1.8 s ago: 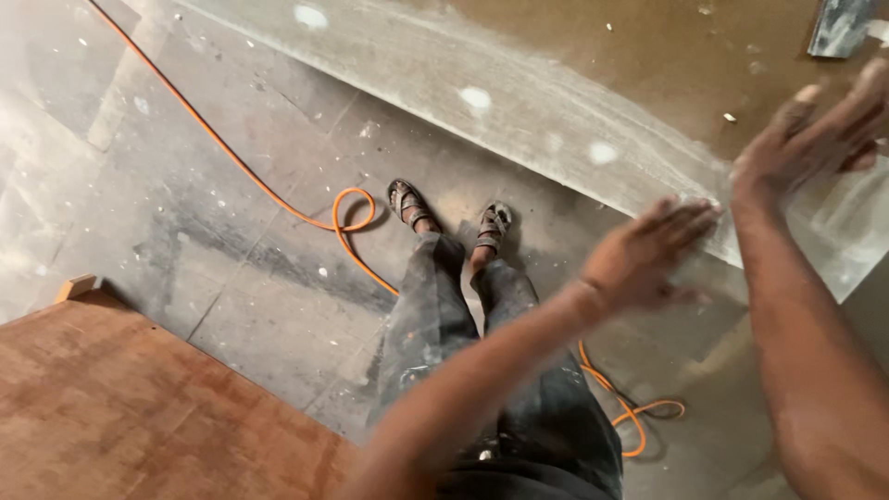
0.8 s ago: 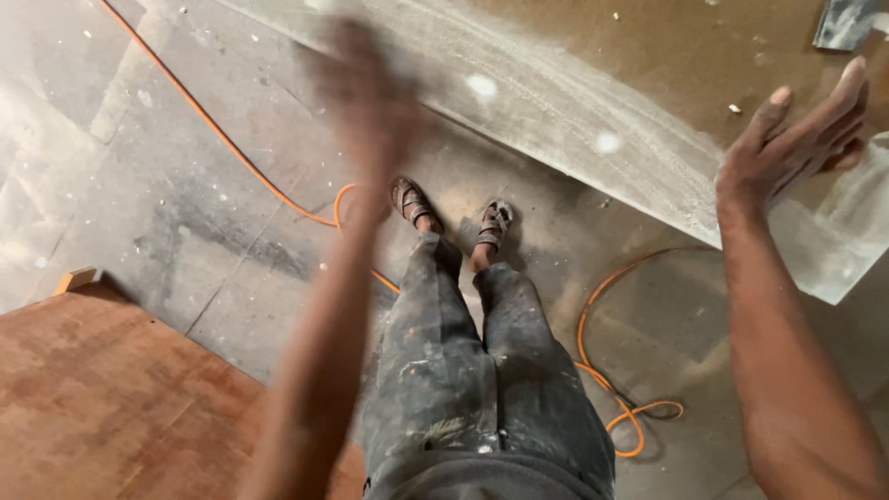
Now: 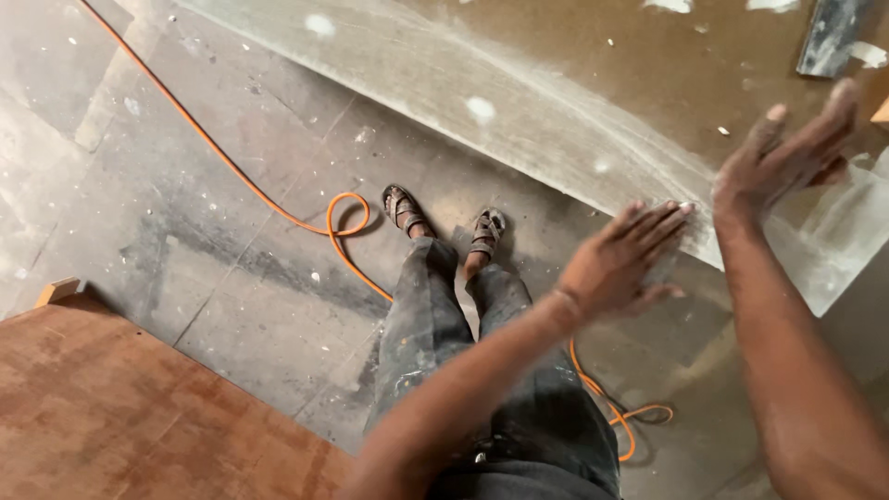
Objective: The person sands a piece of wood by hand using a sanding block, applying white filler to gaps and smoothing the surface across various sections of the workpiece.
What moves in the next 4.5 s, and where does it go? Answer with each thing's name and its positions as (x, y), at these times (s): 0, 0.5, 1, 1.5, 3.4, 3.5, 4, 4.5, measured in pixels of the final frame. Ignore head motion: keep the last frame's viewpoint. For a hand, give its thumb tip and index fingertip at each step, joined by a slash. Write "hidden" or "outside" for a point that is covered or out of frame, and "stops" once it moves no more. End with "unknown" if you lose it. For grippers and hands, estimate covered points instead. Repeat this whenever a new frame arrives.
gray sandpaper pad: (661, 250) (520, 156) (327, 42) (214, 29) outside (320, 38) (103, 4) outside
left hand: (650, 278)/(652, 202) (551, 175)/(534, 108) (359, 60)/outside (226, 54)/outside outside (398, 63)/(364, 6) outside outside
right hand: (783, 116)/(849, 89) (723, 69)/(782, 32) outside outside outside outside (510, 12)/outside outside

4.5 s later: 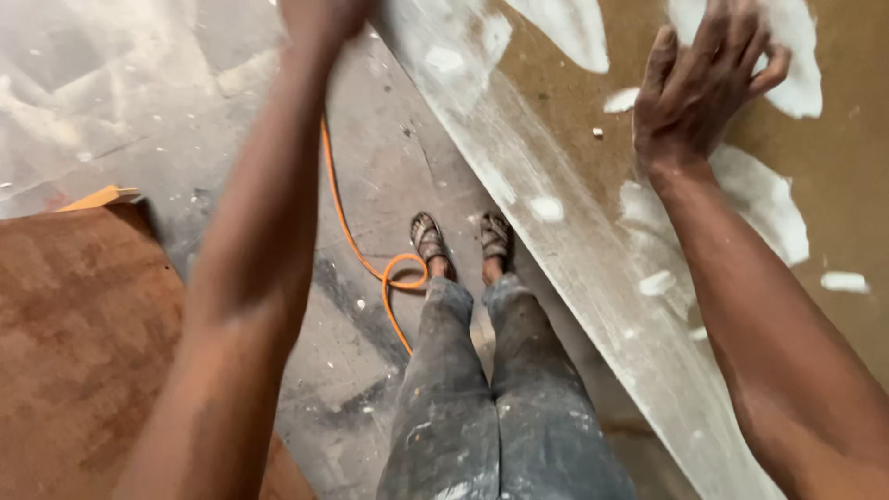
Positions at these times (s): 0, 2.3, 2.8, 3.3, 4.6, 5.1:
gray sandpaper pad: (372, 11) (577, 279) (587, 294) (511, 154) (595, 311) (512, 177)
left hand: (453, 78)/(445, 18) (577, 290)/(605, 230) (584, 303)/(604, 243) (565, 204)/(574, 138) (580, 323)/(601, 261) (530, 162)/(536, 106)

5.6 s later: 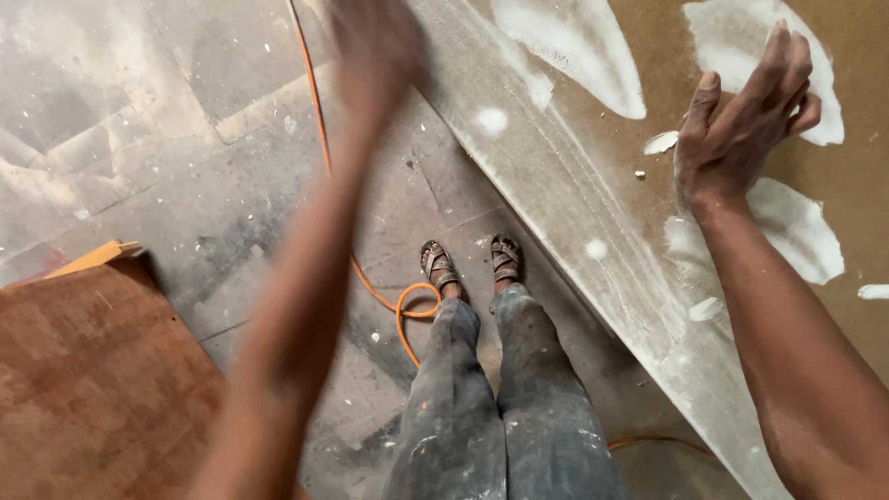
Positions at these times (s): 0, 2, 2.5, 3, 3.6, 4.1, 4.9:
gray sandpaper pad: hidden (642, 345) (558, 263) (400, 9) outside (473, 15) outside
right hand: (715, 80)/(777, 36) (718, 105)/(778, 59) (721, 92)/(779, 47) (720, 102)/(770, 52) (712, 94)/(761, 55) (431, 90)/(466, 48) outside

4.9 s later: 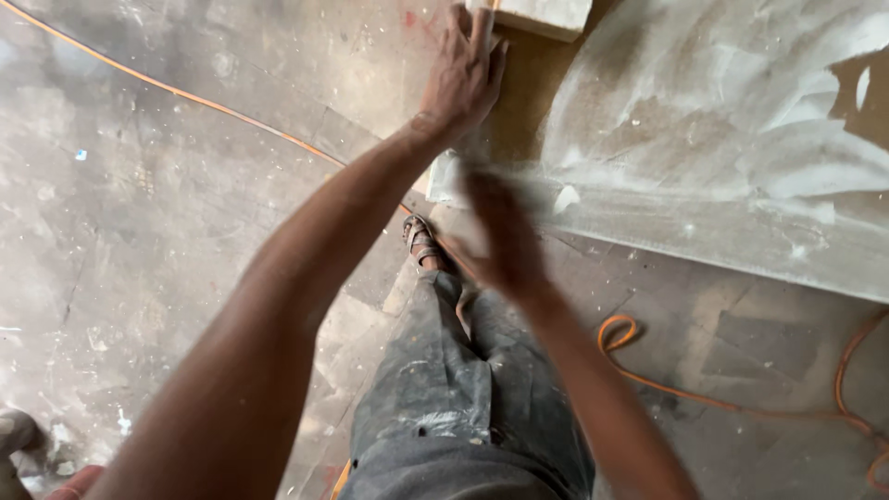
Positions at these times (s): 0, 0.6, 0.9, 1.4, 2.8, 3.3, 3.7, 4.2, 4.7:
gray sandpaper pad: (497, 197) (497, 182) (532, 205) (694, 233) (605, 195) (633, 235) (452, 200) (448, 200) (505, 209)
left hand: (503, 40)/outside (490, 27)/(484, 30) (492, 40)/(480, 25) (483, 121)/(482, 51) (505, 33)/(488, 30) (470, 10)/outside (481, 9)/outside outside (466, 10)/(452, 1)
right hand: (467, 237)/(489, 180) (456, 230)/(475, 170) (466, 236)/(514, 185) (629, 231)/(684, 203) (535, 205)/(582, 157) (564, 255)/(595, 201) (414, 244)/(435, 183) (396, 251)/(428, 190) (452, 248)/(496, 195)

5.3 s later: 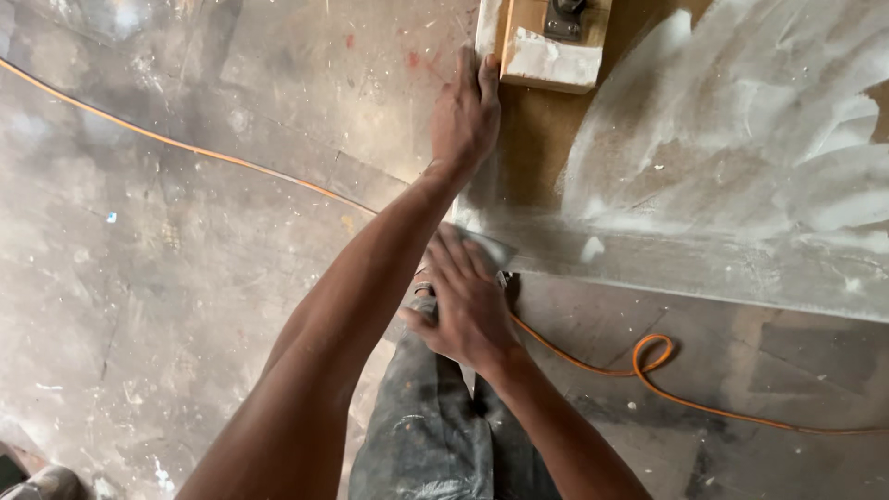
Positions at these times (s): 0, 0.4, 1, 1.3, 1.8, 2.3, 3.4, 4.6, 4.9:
gray sandpaper pad: (481, 250) (638, 263) (568, 266) (617, 282) (573, 268) (515, 262) (475, 233) (482, 257) (502, 155)
left hand: (485, 61)/(479, 64) (484, 57)/(467, 49) (485, 72)/(475, 76) (465, 72)/(457, 74) (472, 75)/(461, 76) (473, 80)/(459, 74) (482, 74)/(461, 57) (505, 96)/(499, 83) (513, 84)/(495, 68)
right hand: (434, 307)/(461, 251) (552, 294)/(600, 242) (501, 296)/(546, 247) (533, 304)/(571, 247) (518, 309)/(542, 256) (461, 317)/(495, 257) (421, 288)/(450, 228) (427, 281)/(467, 224) (449, 234)/(484, 180)

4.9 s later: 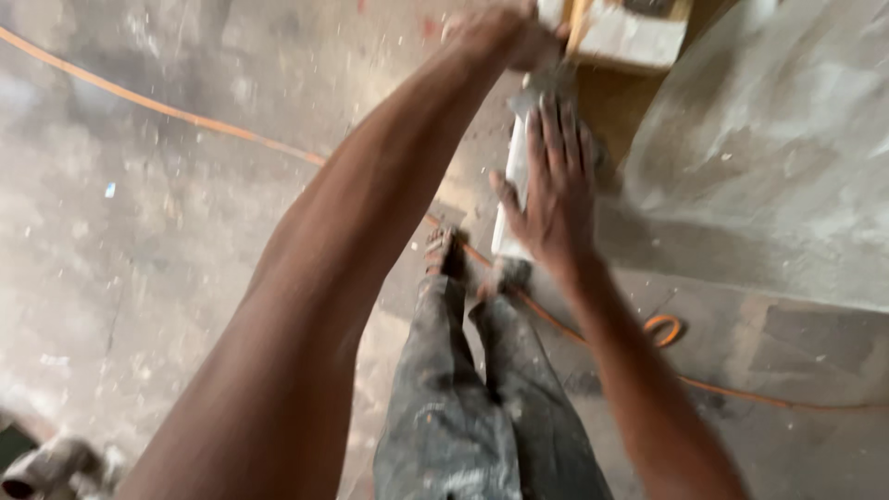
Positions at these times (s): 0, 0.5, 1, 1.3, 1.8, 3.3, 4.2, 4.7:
gray sandpaper pad: (553, 118) (533, 234) (538, 236) (514, 215) (537, 218) (552, 179) (527, 32) outside
left hand: (563, 24)/(540, 3) (564, 9)/outside (554, 12)/(558, 9) (559, 10)/(574, 9) (553, 7)/(563, 2) (498, 14)/(498, 16) (516, 35)/(504, 49) outside
right hand: (489, 210)/(529, 147) (489, 265)/(524, 199) (499, 289)/(524, 231) (490, 277)/(509, 220) (500, 278)/(513, 222) (493, 229)/(530, 150) (757, 22)/outside outside

